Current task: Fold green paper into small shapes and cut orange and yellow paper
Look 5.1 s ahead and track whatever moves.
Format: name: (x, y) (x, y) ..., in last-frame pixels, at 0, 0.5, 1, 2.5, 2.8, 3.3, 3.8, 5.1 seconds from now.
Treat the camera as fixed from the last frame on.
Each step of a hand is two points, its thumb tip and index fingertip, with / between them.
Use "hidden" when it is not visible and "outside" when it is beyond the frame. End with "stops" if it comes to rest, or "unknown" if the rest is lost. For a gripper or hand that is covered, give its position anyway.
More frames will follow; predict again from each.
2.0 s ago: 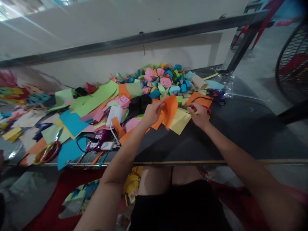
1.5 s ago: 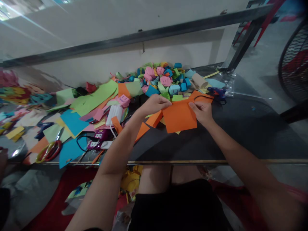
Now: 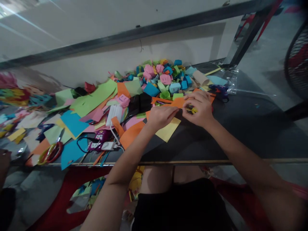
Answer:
orange paper sheet: (177, 104) (179, 108) (176, 111) (153, 95) (149, 96) (151, 95) (151, 95) (158, 97)
scissors with red and yellow handles: (192, 109) (192, 109) (192, 109) (197, 102) (189, 108) (186, 115) (185, 115) (186, 113)
left hand: (176, 110)/(176, 111) (175, 110)/(179, 111) (166, 109)/(168, 108) (154, 100)/(152, 99) (151, 99)/(148, 98) (152, 100)/(149, 100) (152, 100)/(150, 99) (157, 102)/(155, 101)
right hand: (184, 107)/(184, 108) (184, 106)/(185, 109) (200, 100)/(200, 99) (185, 107)/(192, 108) (191, 100)/(182, 115) (190, 105)/(184, 126) (190, 105)/(184, 125) (193, 103)/(183, 122)

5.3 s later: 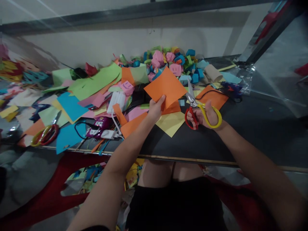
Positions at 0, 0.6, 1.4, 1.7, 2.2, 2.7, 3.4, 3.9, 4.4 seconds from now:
orange paper sheet: (166, 88) (157, 87) (162, 88) (169, 93) (168, 93) (162, 93) (169, 92) (164, 93) (183, 105)
scissors with red and yellow handles: (197, 108) (214, 99) (204, 102) (208, 102) (211, 104) stops
left hand: (166, 93)/(163, 92) (157, 91)/(154, 90) (162, 92)/(160, 91) (169, 96)/(166, 96) (169, 97)/(167, 97) (165, 95)/(165, 98) (171, 97)/(165, 96) (165, 92)/(162, 94) (179, 115)/(173, 87)
right hand: (207, 98)/(193, 117) (232, 85)/(207, 107) (202, 96)/(198, 109) (204, 104)/(214, 98) unknown

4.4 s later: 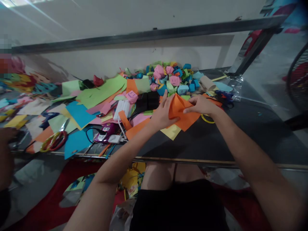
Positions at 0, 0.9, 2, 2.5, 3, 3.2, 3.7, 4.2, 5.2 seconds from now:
orange paper sheet: (182, 111) (177, 110) (156, 101) (170, 109) (176, 110) (180, 110) (171, 122) (176, 128) (178, 129)
orange paper half sheet: hidden hidden hidden (196, 107) (187, 112) (186, 111) (174, 126) (182, 127) (185, 131)
scissors with red and yellow handles: (208, 118) (208, 118) (208, 118) (208, 118) (208, 118) (208, 118) (205, 111) (208, 111) (256, 129)
right hand: (182, 110)/(189, 106) (193, 104)/(198, 107) unknown

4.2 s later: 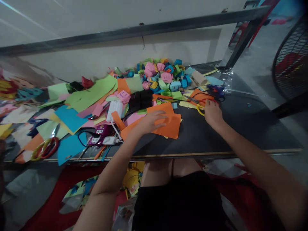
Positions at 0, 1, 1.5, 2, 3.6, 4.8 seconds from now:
orange paper sheet: (167, 124) (172, 126) (168, 133) stops
orange paper sheet: (202, 98) (202, 98) (197, 97) (177, 102) (174, 108) (178, 96)
scissors with red and yellow handles: (200, 106) (236, 120) stops
left hand: (165, 124)/(167, 118) (180, 129)/(184, 121) (181, 130)/(183, 117) (173, 105)/(170, 95) (169, 105)/(166, 100) (164, 101)/(165, 100)
right hand: (206, 108)/(205, 102) (215, 109)/(208, 100) (210, 95)/(206, 92) (187, 91)/(192, 84) (187, 99)/(184, 89) (189, 94)/(188, 92)

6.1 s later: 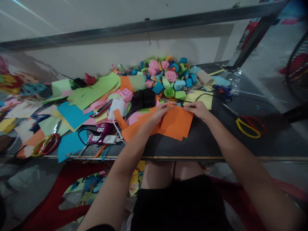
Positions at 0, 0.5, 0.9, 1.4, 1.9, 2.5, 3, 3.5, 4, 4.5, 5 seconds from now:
orange paper sheet: (177, 120) (177, 122) (177, 124) (177, 121) (176, 120) (175, 116) (176, 115) (178, 111) (174, 104) (176, 105) (178, 103)
left hand: (174, 107)/(174, 107) (179, 108)/(176, 111) (178, 109)/(178, 112) (175, 103)/(164, 113) (172, 101)/(164, 111) (170, 100)/(161, 110) (170, 101)/(166, 109) (174, 103)/(170, 102) (168, 100)/(163, 100) (172, 102)/(168, 102) (176, 105)/(171, 106)
right hand: (182, 107)/(184, 108) (181, 109)/(183, 111) (179, 110)/(181, 112) (180, 108)/(180, 110) (181, 107)/(183, 109) (183, 103)/(187, 110) (182, 105)/(184, 110) (187, 99)/(188, 104) (185, 101)/(186, 103) (186, 100)/(185, 103) (188, 98)/(187, 101)

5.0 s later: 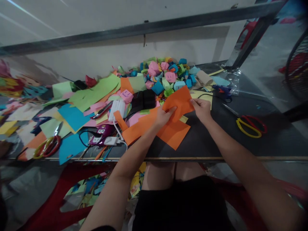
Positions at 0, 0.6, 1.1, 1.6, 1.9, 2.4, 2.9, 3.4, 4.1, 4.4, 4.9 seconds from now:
orange paper sheet: (179, 104) (181, 104) (177, 105) (173, 100) (172, 100) (167, 98) (160, 96) (160, 97) (160, 96) (158, 96) (158, 96)
scissors with red and yellow handles: (245, 123) (245, 123) (245, 123) (236, 115) (241, 120) (245, 128) (204, 106) (190, 112) stops
left hand: (176, 106)/(172, 107) (177, 108)/(171, 115) (174, 105)/(172, 109) (168, 102)/(168, 103) (167, 101)/(166, 103) (161, 99)/(162, 101) (153, 97)/(156, 99) (155, 99)/(156, 99) (157, 98)/(156, 98) (155, 97)/(154, 97) (154, 99)/(154, 98)
right hand: (189, 99)/(187, 102) (193, 96)/(191, 99) (188, 100)/(189, 103) (233, 116)/(229, 109) (246, 126)/(248, 121) (240, 126)/(245, 126) (207, 99)/(196, 112) (196, 98)/(186, 120) (195, 102)/(185, 120) stops

